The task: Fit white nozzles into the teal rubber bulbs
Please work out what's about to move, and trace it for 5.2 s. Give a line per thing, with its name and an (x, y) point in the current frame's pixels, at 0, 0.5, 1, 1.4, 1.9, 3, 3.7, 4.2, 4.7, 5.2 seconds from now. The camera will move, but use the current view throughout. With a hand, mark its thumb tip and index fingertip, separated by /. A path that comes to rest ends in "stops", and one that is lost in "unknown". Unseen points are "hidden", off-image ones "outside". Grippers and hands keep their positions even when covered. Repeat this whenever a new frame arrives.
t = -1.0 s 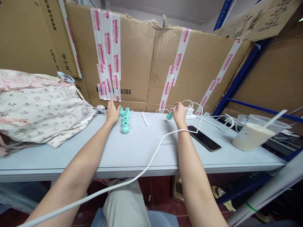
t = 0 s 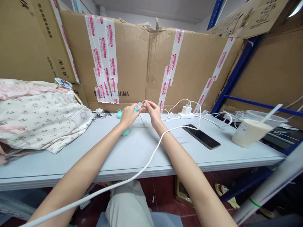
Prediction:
teal rubber bulb: (136, 110) (133, 110) (133, 110) (133, 110) (133, 110) (134, 111) (135, 111) (113, 105) (108, 112) (109, 111)
translucent plastic cap: (140, 105) (138, 107) (138, 107) (138, 108) (138, 108) (139, 107) (140, 109) (113, 98) (108, 107) (110, 106)
left hand: (143, 109)/(140, 110) (143, 110)/(140, 103) (139, 109)/(138, 107) (140, 108)/(137, 109) (141, 109)/(138, 109) (141, 109)/(137, 110) (139, 110)/(138, 110) (120, 103)/(116, 104) (114, 110)/(110, 110) (115, 110)/(111, 110)
right hand: (145, 102)/(144, 102) (148, 103)/(144, 103) (142, 107)/(142, 107) (139, 108)/(140, 109) (141, 108)/(140, 109) (141, 109)/(141, 108) (141, 108)/(143, 108) (141, 107)/(144, 103) (139, 119)/(136, 118) (140, 120)/(138, 122)

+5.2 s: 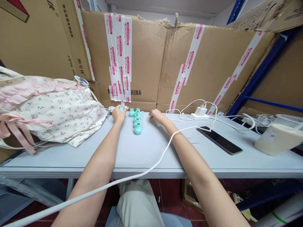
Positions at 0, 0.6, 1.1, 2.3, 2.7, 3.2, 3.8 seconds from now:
teal rubber bulb: (122, 108) (123, 109) (134, 105) stops
translucent plastic cap: (123, 104) (124, 104) (137, 101) (134, 98) stops
left hand: (127, 108)/(123, 108) (129, 108)/(125, 108) (141, 106)/(139, 103) (142, 100)/(139, 104) (139, 101)/(137, 105) stops
right hand: (152, 119)/(150, 121) (152, 120)/(150, 119) (146, 106)/(144, 103) (164, 127)/(164, 126) (161, 127)/(162, 126) (161, 129)/(161, 126) (160, 129)/(161, 127)

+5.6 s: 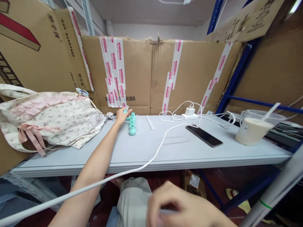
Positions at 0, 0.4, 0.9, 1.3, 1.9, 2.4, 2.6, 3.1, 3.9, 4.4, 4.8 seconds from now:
teal rubber bulb: (125, 112) (125, 111) (130, 111) (132, 110) (134, 112) (135, 112) (135, 111) (134, 112) (134, 112) (135, 114) (133, 111)
translucent plastic cap: (126, 108) (127, 107) (133, 108) (136, 106) hidden hidden hidden hidden hidden (138, 113) (137, 109)
left hand: (132, 110)/(130, 112) (131, 109)/(130, 112) (135, 111)/(132, 114) (138, 112)/(135, 114) (138, 114)/(136, 116) (139, 113)/(138, 115) (139, 113)/(137, 116) (139, 114)/(137, 116) (137, 115)/(136, 115) (137, 117)/(136, 117) (136, 114)/(136, 114)
right hand: outside (135, 118)/(133, 115) (135, 109)/(135, 109) (138, 107)/(137, 108) (139, 109)/(139, 110) (139, 109)/(139, 109) (138, 109)/(139, 109) (139, 109)/(138, 110) (138, 110)/(138, 111) (139, 113)/(139, 113) (138, 107)/(137, 108)

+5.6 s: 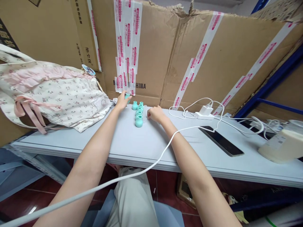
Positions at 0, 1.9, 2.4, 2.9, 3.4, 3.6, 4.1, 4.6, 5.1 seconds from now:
teal rubber bulb: (127, 95) (130, 103) (133, 108) stops
translucent plastic cap: hidden (149, 111) (146, 119) (145, 120) (145, 123) stops
small white nozzle: hidden hidden hidden hidden hidden hidden (167, 116) (162, 115) (155, 102)
left hand: (131, 97)/(130, 94) (136, 101)/(134, 100) (136, 109)/(133, 105) (135, 110)/(132, 104) (124, 98)/(123, 99) (123, 101)/(123, 102) (128, 103)/(128, 103) (130, 100)/(130, 100) (159, 103)/(159, 99)
right hand: (150, 117)/(149, 117) (148, 114)/(148, 111) (147, 126)/(145, 120) (147, 127)/(146, 120) (159, 107)/(161, 106) (171, 109)/(171, 110) (163, 121)/(163, 120) (161, 117)/(162, 116) (156, 104)/(156, 104)

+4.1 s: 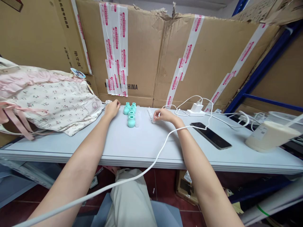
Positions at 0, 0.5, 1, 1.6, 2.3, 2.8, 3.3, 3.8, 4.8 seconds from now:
small white nozzle: (159, 115) (153, 114) (145, 102) (132, 97) (146, 98) (155, 99) (155, 101) (157, 101) hidden
left hand: (120, 104)/(120, 104) (122, 101)/(122, 101) (149, 103)/(149, 99) (134, 99)/(135, 95) (149, 101)/(148, 99) (156, 101)/(155, 100) (155, 102)/(155, 100) (155, 100)/(157, 99) (160, 99)/(164, 96)
right hand: (155, 120)/(155, 119) (153, 116)/(153, 116) (147, 104)/(147, 104) (147, 112)/(147, 113) (153, 96)/(155, 94) (157, 98)/(157, 96) (156, 100)/(156, 98) (159, 100)/(156, 99) (163, 99)/(162, 100)

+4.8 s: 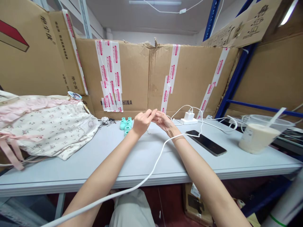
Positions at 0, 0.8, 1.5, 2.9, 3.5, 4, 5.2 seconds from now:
small white nozzle: hidden hidden (155, 114) (148, 113) (149, 112) (148, 114) hidden
left hand: (152, 114)/(156, 110) (156, 115)/(161, 112) (153, 114)/(157, 111) (149, 113)/(149, 111) (149, 113)/(149, 111) (147, 114)/(148, 113) (150, 117)/(153, 116)
right hand: (155, 113)/(154, 114) (157, 113)/(157, 113) (155, 114)/(155, 112) (150, 113)/(151, 113) (151, 112)/(151, 111) (149, 113)/(150, 113) (151, 116)/(149, 111)

